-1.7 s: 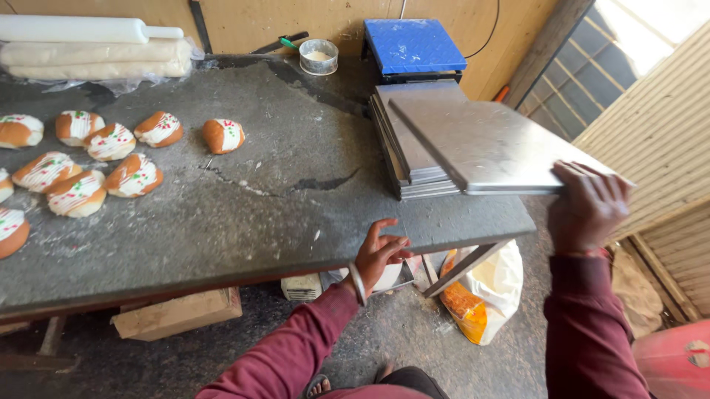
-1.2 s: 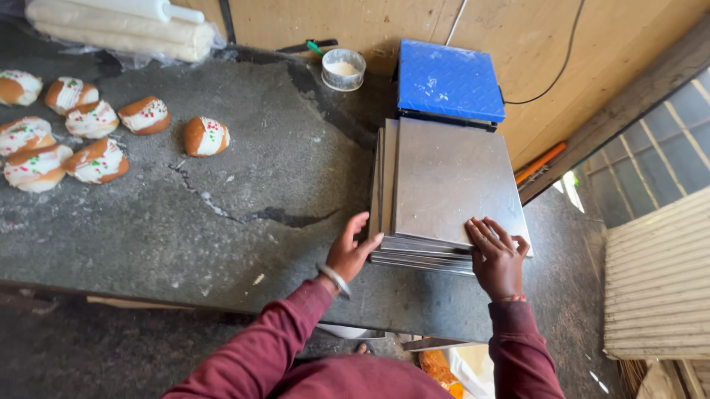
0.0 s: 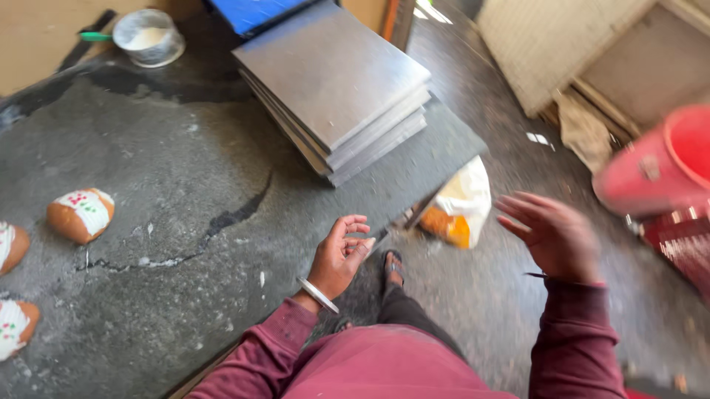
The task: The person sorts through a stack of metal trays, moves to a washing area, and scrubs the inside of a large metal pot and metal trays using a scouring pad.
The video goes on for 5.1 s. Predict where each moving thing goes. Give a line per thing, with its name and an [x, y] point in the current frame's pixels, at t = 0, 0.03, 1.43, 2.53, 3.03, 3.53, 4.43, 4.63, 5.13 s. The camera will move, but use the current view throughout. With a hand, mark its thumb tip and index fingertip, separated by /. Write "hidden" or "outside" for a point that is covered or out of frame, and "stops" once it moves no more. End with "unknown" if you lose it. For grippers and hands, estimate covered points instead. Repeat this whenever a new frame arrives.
left hand: [370, 245]/[364, 224] [370, 248]/[365, 227] outside outside/[354, 377] outside/[331, 378] outside outside [342, 389]/[332, 361] [312, 219]/[296, 197]
right hand: [533, 230]/[517, 218] [523, 235]/[513, 224] outside outside outside outside outside outside/[470, 393] [402, 318]/[403, 299]

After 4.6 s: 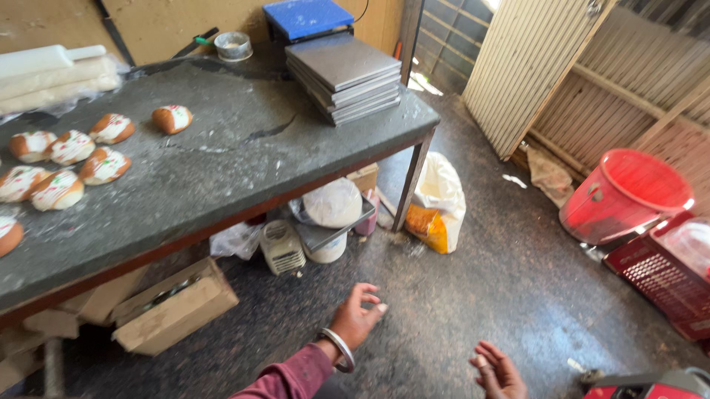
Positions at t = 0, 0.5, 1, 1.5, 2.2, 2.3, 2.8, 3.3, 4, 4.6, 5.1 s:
stack of metal trays: [346, 86] [346, 86] [346, 86] [346, 86] [346, 86] [346, 86] [346, 86] [346, 86] [346, 86] [346, 86] [325, 101]
left hand: [384, 308]/[375, 289] [360, 188]/[346, 174] [357, 156]/[337, 139] [356, 161]/[336, 142] [357, 159]/[340, 137] [355, 159]/[337, 136] [356, 146]/[340, 135] [356, 144]/[345, 147] [355, 139]/[340, 116] [333, 143]/[312, 142] [308, 144]/[285, 149]
right hand: [481, 359]/[484, 347] [430, 267]/[430, 257] [454, 239]/[454, 230] [449, 178]/[444, 171] [441, 175]/[438, 165] [440, 175]/[437, 166] [434, 173]/[431, 166] [437, 179]/[434, 174] [425, 193]/[424, 188] [423, 196]/[423, 190] [440, 168]/[436, 164]

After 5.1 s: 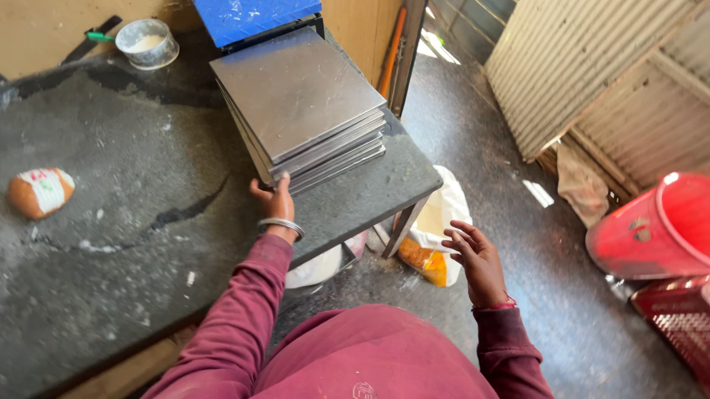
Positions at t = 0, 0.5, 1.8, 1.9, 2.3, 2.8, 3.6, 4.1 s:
metal tray: [297, 90] [297, 90] [360, 147] [350, 147] [246, 163] [163, 180] [135, 159] [126, 200]
stack of metal trays: [305, 120] [331, 121] [367, 163] [358, 162] [261, 181] [187, 191] [207, 204] [207, 204]
metal tray: hidden hidden hidden hidden hidden hidden [217, 215] [215, 182]
left hand: [285, 173]/[259, 175] [257, 154]/[273, 170] [332, 199]/[338, 195] [322, 194]/[321, 190] [224, 221]/[224, 211] [116, 249]/[122, 241] [162, 227]/[139, 192] [176, 268]/[152, 232]
right hand: [455, 236]/[451, 223] [424, 139]/[408, 149] [455, 133]/[448, 146] [441, 143]/[437, 148] [331, 191]/[339, 166] [223, 205]/[233, 167] [230, 151]/[213, 142] [258, 167]/[254, 177]

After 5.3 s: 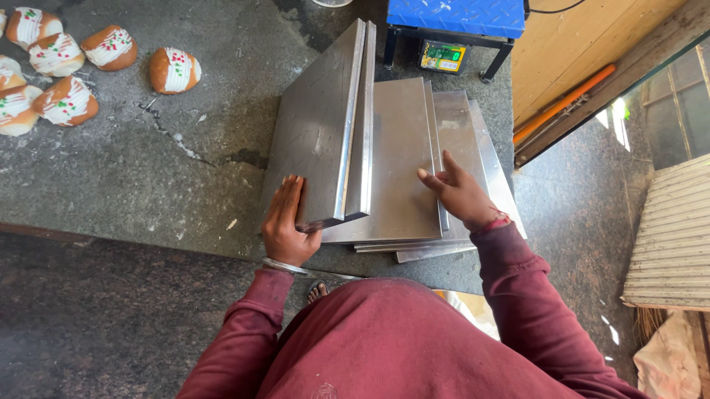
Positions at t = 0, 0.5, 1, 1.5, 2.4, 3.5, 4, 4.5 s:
metal tray: [313, 133] [312, 134] [273, 98] [190, 90] hidden hidden hidden hidden
stack of metal trays: [427, 183] [427, 183] [299, 99] [209, 97] [210, 106] [185, 94] [209, 104] [178, 118]
metal tray: [357, 127] [361, 129] [302, 99] [211, 82] hidden hidden hidden hidden
metal tray: [394, 161] [393, 135] [325, 100] [238, 105] hidden hidden hidden hidden
metal tray: hidden hidden [361, 156] [361, 156] [312, 170] [157, 103] [177, 110] hidden
metal tray: hidden hidden [405, 156] [405, 156] [405, 156] [342, 167] [269, 117] [166, 127]
left hand: [313, 215]/[296, 178] [317, 222]/[296, 179] [309, 230]/[245, 164] [208, 178]/[186, 116] [194, 160]/[183, 111] [188, 170]/[161, 92] [240, 172]/[186, 85] [167, 188]/[165, 113]
right hand: [422, 176]/[448, 152] [420, 144]/[403, 131] [326, 123]/[315, 79] [236, 156]/[222, 108] [378, 153]/[377, 137] [395, 176]/[430, 154] [314, 138]/[306, 105] [367, 159]/[381, 132]

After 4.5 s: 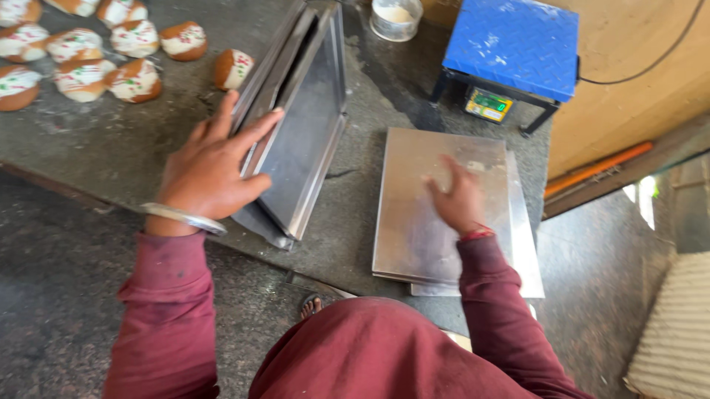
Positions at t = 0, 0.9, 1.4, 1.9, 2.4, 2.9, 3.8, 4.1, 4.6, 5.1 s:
stack of metal trays: [286, 116] [275, 118] [299, 127] [318, 91] [321, 111] [301, 97] [284, 104] [283, 111] [275, 110] [284, 115]
metal tray: [305, 127] [297, 123] [321, 128] [337, 84] hidden hidden hidden hidden hidden hidden
metal tray: [438, 205] [419, 168] [415, 176] [393, 175] [331, 111] [319, 102] [305, 96] hidden hidden hidden
metal tray: hidden hidden hidden [463, 199] [463, 199] [434, 193] [347, 115] [304, 112] [281, 105] [268, 123]
metal tray: hidden hidden hidden hidden hidden hidden [389, 182] [389, 182] [375, 191] [377, 193]
left hand: [261, 179]/[276, 110] [252, 152]/[272, 85] [275, 154]/[290, 96] [295, 149]/[321, 91] [309, 168]/[314, 98] [276, 154]/[285, 83] [297, 148]/[293, 85] [265, 167]/[281, 106] [260, 163]/[278, 105] [267, 163]/[289, 108]
right hand: [426, 180]/[442, 157] [498, 161]/[491, 165] [464, 171]/[488, 166] [464, 149]/[459, 159] [331, 182]/[313, 161] [490, 197]/[511, 200] [364, 131]/[348, 117] [330, 208]/[314, 207] [425, 191]/[456, 190] [413, 178]/[460, 165]

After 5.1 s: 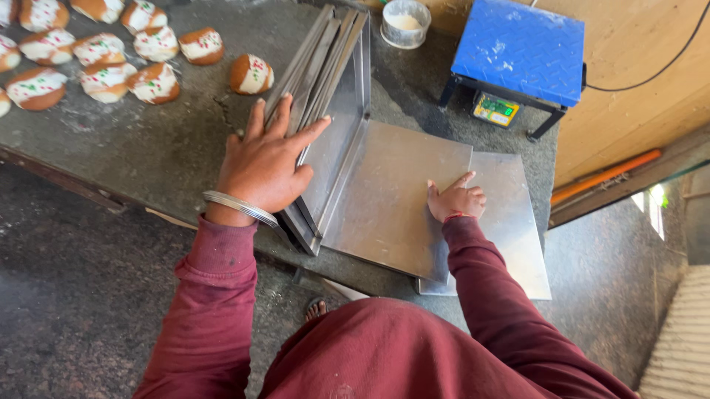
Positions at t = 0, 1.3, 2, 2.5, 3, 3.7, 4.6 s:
stack of metal trays: [322, 122] [313, 127] [313, 127] [350, 122] [384, 104] [396, 95] [323, 128]
metal tray: [397, 199] [337, 141] [341, 135] hidden hidden hidden hidden
metal tray: [499, 227] [484, 216] [405, 191] [420, 188] [447, 191] [447, 156] [407, 187]
left hand: [301, 168]/[324, 115] [300, 174]/[312, 105] [316, 176]/[319, 115] [356, 183]/[359, 123] [395, 184]/[404, 119] [408, 184]/[414, 118] [279, 147]/[242, 135]
right hand: [431, 185]/[478, 173] [540, 227]/[572, 236] [438, 215]/[471, 213] [465, 203]/[463, 188] [486, 217]/[499, 175] [484, 167]/[483, 140] [472, 188]/[484, 182]

